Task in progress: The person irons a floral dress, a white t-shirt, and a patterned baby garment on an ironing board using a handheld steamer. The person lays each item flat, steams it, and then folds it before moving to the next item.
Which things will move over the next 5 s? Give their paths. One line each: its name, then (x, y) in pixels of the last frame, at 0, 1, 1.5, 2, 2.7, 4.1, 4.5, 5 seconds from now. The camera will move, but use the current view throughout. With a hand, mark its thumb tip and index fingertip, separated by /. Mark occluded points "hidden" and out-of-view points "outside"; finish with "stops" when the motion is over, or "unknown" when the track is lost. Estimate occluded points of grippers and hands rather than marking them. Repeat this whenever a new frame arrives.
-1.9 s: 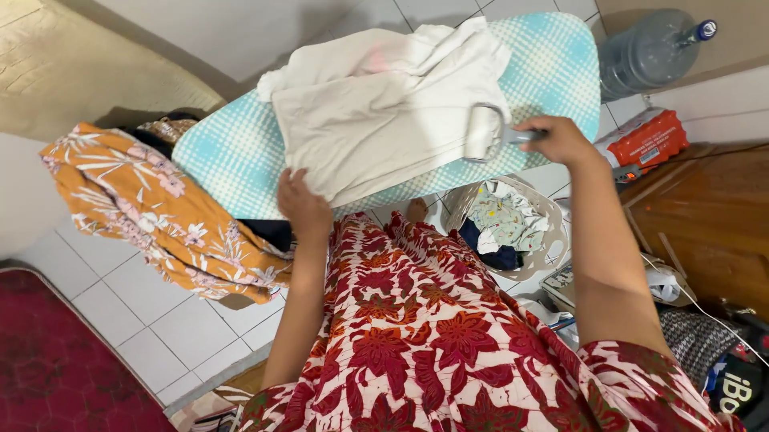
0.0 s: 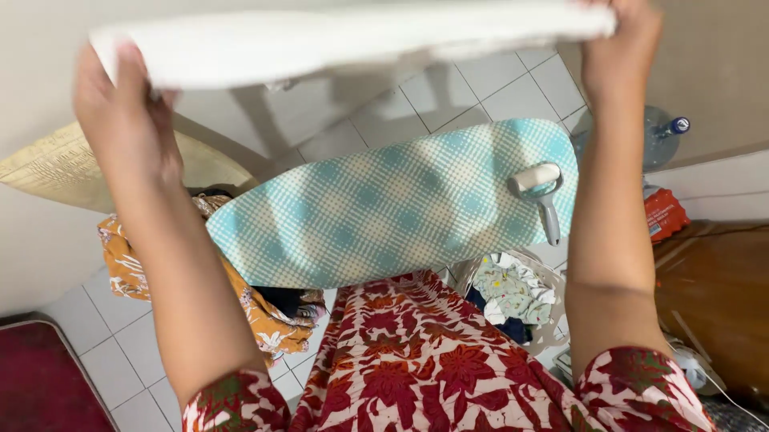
white t-shirt: (348, 46) (390, 194) (399, 193) (411, 197) (417, 190) (395, 206) (393, 207) (388, 202)
gray-handled lint roller: (538, 187) (513, 221) (358, 267) (512, 239) (458, 209) (318, 176) (475, 145) (466, 160)
left hand: (133, 58)/(126, 40) (298, 254)/(297, 258) (302, 254)/(303, 259) (316, 255)/(312, 257) (325, 256)/(321, 259) (306, 234)/(292, 236) (302, 174)/(295, 185) (294, 199)/(293, 207)

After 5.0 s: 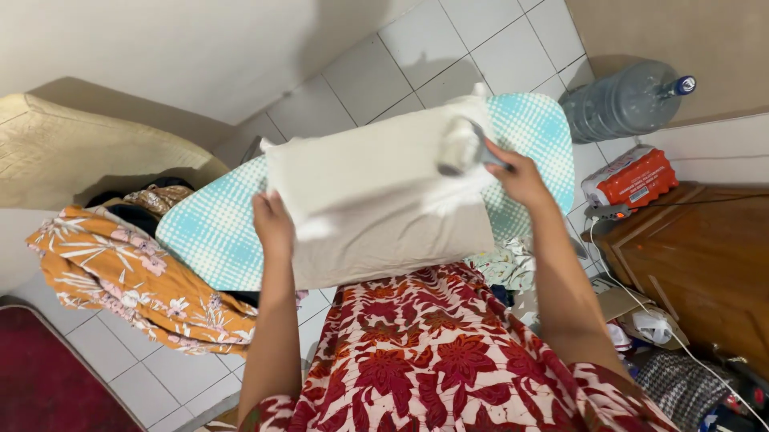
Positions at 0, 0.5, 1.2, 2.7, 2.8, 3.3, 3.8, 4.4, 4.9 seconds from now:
white t-shirt: (379, 192) (399, 181) (407, 179) (441, 181) (439, 180) (436, 178) (440, 177) (427, 186) (408, 188)
gray-handled lint roller: (464, 148) (438, 197) (507, 172) (340, 197) (373, 195) (330, 211) (409, 168) (488, 153) (461, 137)
left hand: (275, 194)/(276, 201) (328, 250)/(327, 253) (326, 249)/(319, 251) (328, 239)/(300, 220) (324, 226)/(303, 207) (304, 222)/(306, 227) (306, 224)/(305, 226) (344, 171)/(334, 170) (286, 199)/(296, 196)
right hand: (485, 169)/(486, 141) (463, 205)/(445, 189) (523, 191)/(520, 164) (369, 202)/(353, 187) (400, 203)/(386, 186) (362, 213)/(344, 199) (434, 176)/(421, 156) (505, 168)/(502, 144) (487, 157)/(482, 131)

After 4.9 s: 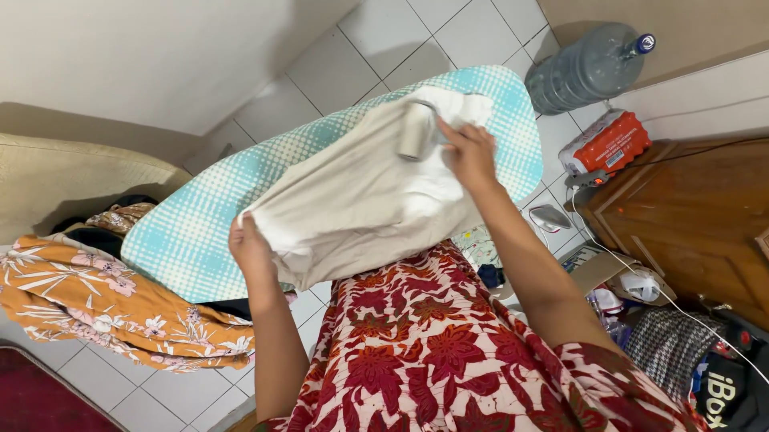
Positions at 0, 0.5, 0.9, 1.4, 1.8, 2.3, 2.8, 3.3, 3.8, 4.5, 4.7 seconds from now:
white t-shirt: (373, 190) (362, 192) (348, 207) (325, 209) (225, 303) (9, 346) (50, 275) (77, 400) stops
gray-handled lint roller: (422, 132) (426, 110) (492, 148) (314, 181) stops
left hand: (248, 215)/(259, 210) (237, 217)/(245, 207) (197, 236)/(202, 223) (242, 230)/(241, 214) (206, 325)/(153, 296) (174, 344)/(163, 331) (180, 314)/(129, 321) (322, 306)/(320, 287) (408, 317)/(415, 309) (419, 278)/(425, 275) (422, 273)/(426, 271)
right hand: (448, 149)/(439, 123) (449, 133)/(448, 108) (507, 174)/(513, 150) (361, 181)/(386, 150) (225, 317)/(211, 303) outside (175, 250)/(167, 232) (399, 266)/(393, 262) (528, 329)/(525, 323) (444, 278)/(443, 272) (428, 270)/(428, 264)

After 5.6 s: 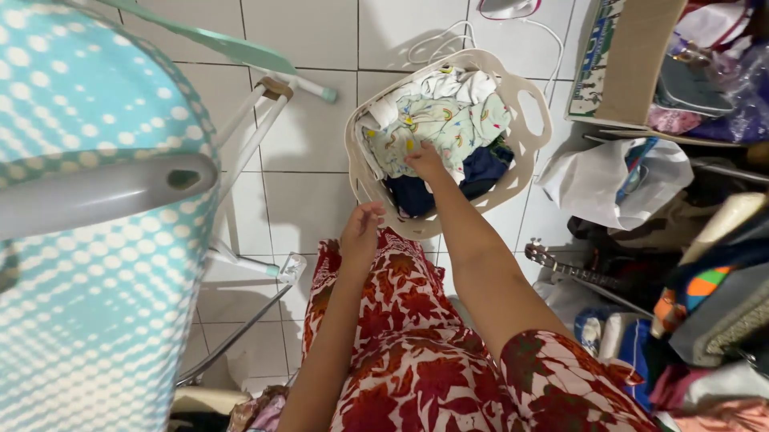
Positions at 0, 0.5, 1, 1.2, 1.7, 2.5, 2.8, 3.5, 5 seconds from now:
pale green rainbow-print baby garment: (435, 132) (424, 153) outside hidden hidden hidden hidden hidden outside
left hand: (374, 213)/(379, 205) (374, 230)/(373, 212) (379, 393)/(377, 373) outside outside unknown
right hand: (407, 159)/(408, 152) (422, 189)/(418, 182) (430, 408)/(423, 381) outside unknown

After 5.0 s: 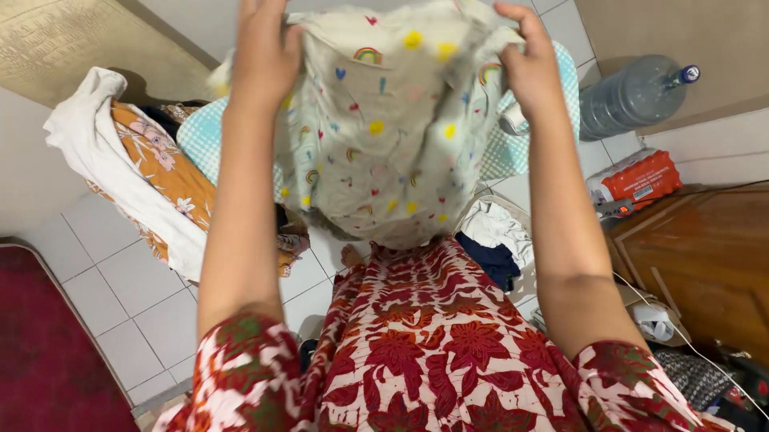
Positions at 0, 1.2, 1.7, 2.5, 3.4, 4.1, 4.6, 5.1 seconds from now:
gray-handled lint roller: (513, 118) (417, 49) (456, 121) (381, 110) (406, 161) (498, 147) (508, 43) (504, 78)
pale green rainbow-print baby garment: (379, 120) (347, 129) (359, 129) (389, 124) (402, 120) (388, 118) (374, 123) (378, 126)
left hand: (288, 38)/(292, 4) (260, 185)/(257, 187) (274, 166)/(257, 171) (272, 154)/(267, 153) (286, 154)/(289, 154) (304, 178)/(288, 178) (240, 56)/(242, 51) (269, 104)/(258, 102)
right hand: (504, 61)/(504, 33) (431, 78)/(443, 51) (474, 139)/(472, 115) (409, 125)/(400, 102) (433, 175)/(421, 156) (511, 173)/(514, 156) (517, 86)/(520, 70) (531, 91)/(530, 68)

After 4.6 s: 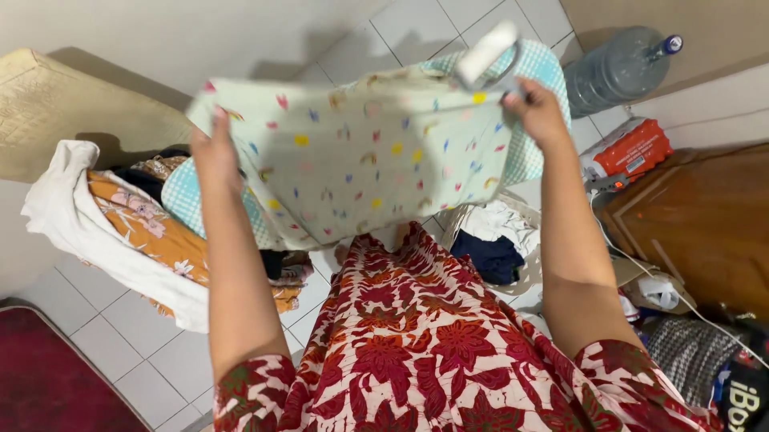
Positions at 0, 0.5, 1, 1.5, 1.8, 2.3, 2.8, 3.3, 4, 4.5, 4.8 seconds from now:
gray-handled lint roller: (491, 58) (491, 91) (329, 115) (402, 144) (504, 135) (309, 212) (492, 172) (464, 127) (486, 100) (323, 155) (260, 189)
pale green rainbow-print baby garment: (367, 156) (370, 150) (370, 152) (380, 154) (374, 149) (393, 143) (386, 143) (363, 148) (357, 150) (369, 146) (383, 141)
left hand: (224, 111)/(226, 104) (260, 145)/(248, 143) (266, 200)/(262, 201) (259, 209)/(266, 214) (257, 211)/(267, 217) (275, 205)/(282, 211) (286, 211)/(281, 216) (233, 180)/(242, 178) (231, 186)/(224, 185) (249, 219)/(244, 220) (254, 215)/(258, 214)
right hand: (505, 100)/(507, 83) (520, 103)/(517, 80) (359, 120)/(348, 103) (433, 149)/(420, 133) (534, 145)/(526, 126) (341, 209)/(326, 195) (517, 189)/(507, 167) (495, 146)/(493, 130) (515, 109)/(507, 88) (348, 154)/(337, 143) (289, 186)/(274, 172)

